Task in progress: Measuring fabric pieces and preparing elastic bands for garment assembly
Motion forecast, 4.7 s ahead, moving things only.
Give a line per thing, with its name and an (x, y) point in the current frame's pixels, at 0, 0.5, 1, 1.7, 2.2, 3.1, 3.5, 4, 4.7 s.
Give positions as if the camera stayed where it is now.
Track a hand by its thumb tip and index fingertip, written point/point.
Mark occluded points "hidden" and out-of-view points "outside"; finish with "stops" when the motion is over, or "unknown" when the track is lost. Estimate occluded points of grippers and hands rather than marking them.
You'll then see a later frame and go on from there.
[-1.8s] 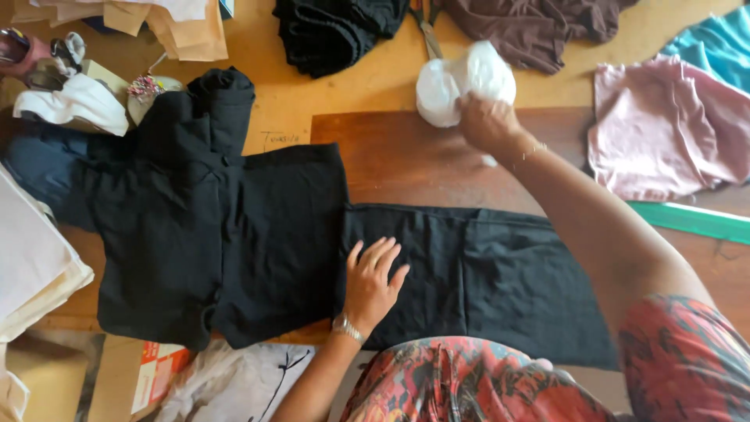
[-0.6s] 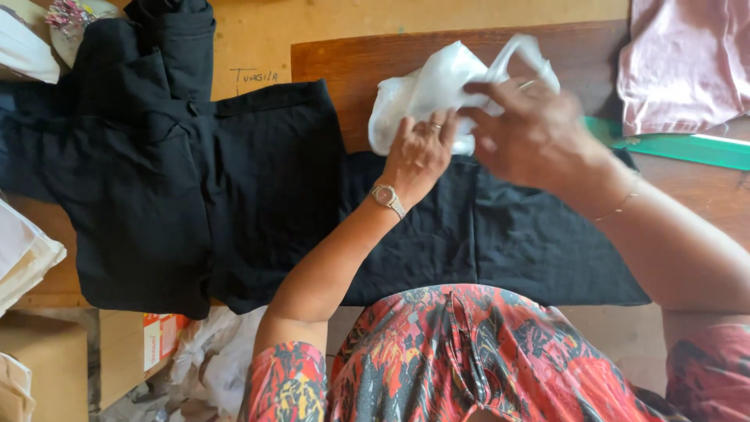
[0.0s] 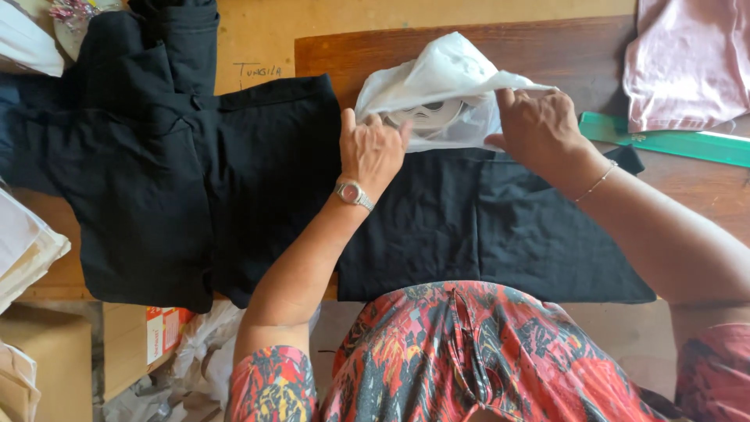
white plastic bag: (445, 91) (436, 88) (451, 96) (453, 68) (404, 101) (423, 71) (411, 176) (436, 255) (564, 269)
coiled white elastic bundle: hidden (464, 61) (552, 47) (686, 26) stops
white elastic roll with loose tail: (431, 115) (431, 115) (431, 115) (424, 97) outside (565, 27) stops
left hand: (411, 130)/(385, 144) (413, 138)/(407, 81) (413, 142)/(407, 80) (417, 147)/(393, 81) (350, 99)/(355, 99) (228, 100)/(243, 126) (443, 196)/(387, 118) (442, 220)/(426, 211) (579, 292)/(621, 248)
right hand: (496, 139)/(508, 97) (476, 81)/(478, 57) (685, 39)/(693, 14) (434, 127)/(433, 78) outside (579, 13)/(589, 30) (432, 173)/(422, 155) (449, 216)/(427, 218) (551, 265)/(544, 228)

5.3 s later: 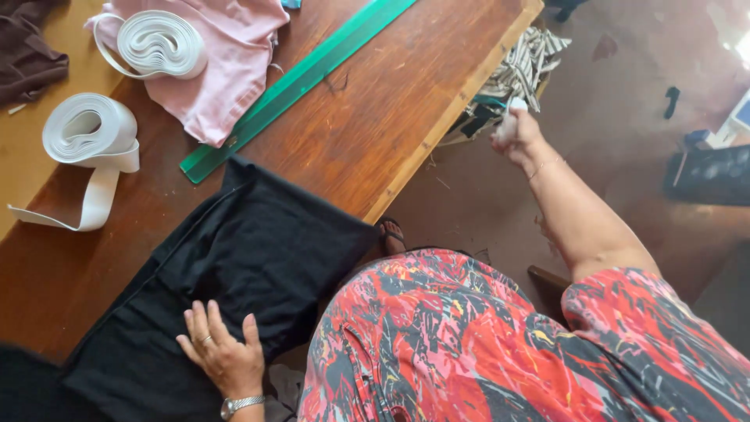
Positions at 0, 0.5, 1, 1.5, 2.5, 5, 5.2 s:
white elastic roll with loose tail: (90, 132) (90, 132) (90, 132) (90, 132) (90, 132) (75, 195) (201, 213)
folded black fabric piece: (217, 293) (217, 293) (217, 293) (229, 289) (175, 324) stops
left hand: (249, 315)/(211, 303) (246, 313)/(209, 303) (219, 331)/(176, 328) (167, 367)/(114, 363) (176, 391)/(176, 380) outside outside
right hand: (511, 109)/(501, 116) (530, 59)/(535, 55) (303, 165)/(311, 155) (289, 168)/(277, 159) outside/(133, 412) unknown

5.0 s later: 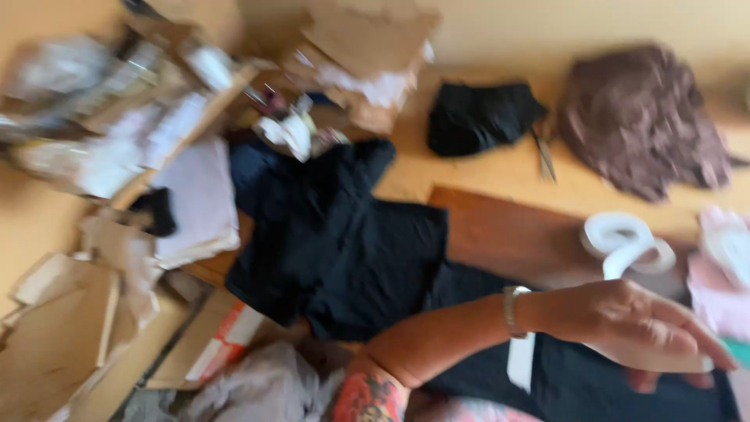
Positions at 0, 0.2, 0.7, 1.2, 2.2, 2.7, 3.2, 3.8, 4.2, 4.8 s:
white elastic roll with loose tail: (618, 252) (595, 318) (623, 379) (564, 385) (537, 357) (569, 418) (585, 388) (500, 260) (515, 261) (517, 262)
green plastic ruler: (736, 352) (736, 352) (736, 352) (736, 352) (736, 352) (736, 352) outside outside outside (654, 419)
folded black fabric piece: (574, 369) (574, 369) (574, 369) (574, 369) (574, 369) (574, 369) (574, 369) (574, 369) (574, 369) (553, 359)
left hand: (674, 342)/(717, 357) outside/(664, 416) (504, 377)/(507, 382) (511, 349)/(510, 334) (466, 299)/(454, 307) (460, 342)/(450, 345) (468, 345)/(458, 350) (415, 226)/(420, 218) (453, 281)/(452, 286) (461, 284)/(458, 289)

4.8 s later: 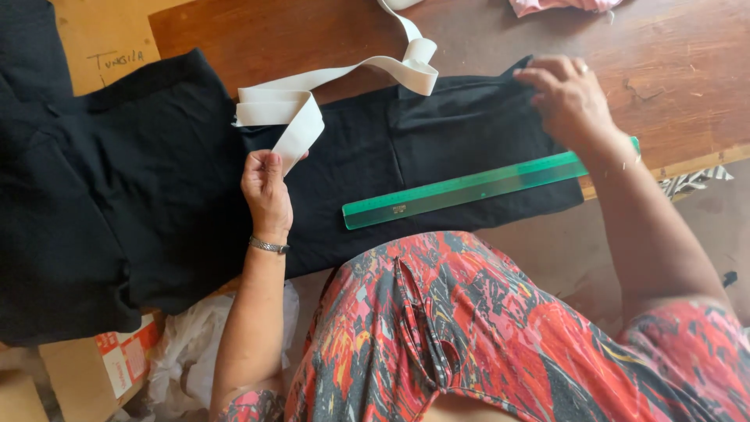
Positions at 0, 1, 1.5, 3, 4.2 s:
white elastic roll with loose tail: (322, 77) (305, 85) (306, 89) (312, 84) (312, 84)
left hand: (273, 154)/(277, 158) (276, 154)/(279, 158) (277, 126)/(279, 130) (281, 116)/(277, 130) (276, 113)/(272, 117)
right hand: (527, 100)/(513, 84) (468, 121)/(477, 71) (497, 106)/(520, 61) (425, 87)/(435, 77) (557, 41)/(560, 43)

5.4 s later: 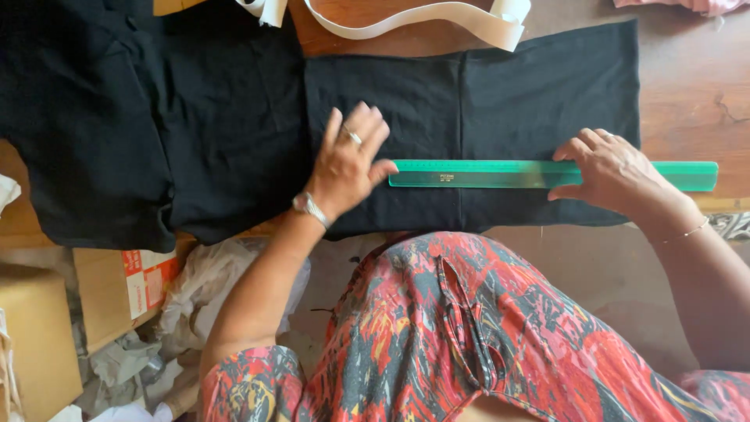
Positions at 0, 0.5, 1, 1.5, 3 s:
green plastic ruler: (551, 175) (537, 157) (535, 172) (481, 115) (477, 109)
left hand: (394, 164)/(382, 126) (325, 157)/(311, 148) (310, 143)/(310, 153) (327, 157)/(323, 138) (381, 157)/(354, 127)
right hand: (551, 198)/(562, 155) (577, 144)/(563, 141) (553, 156)/(543, 155) (488, 97)/(477, 95) (506, 146)/(516, 117)

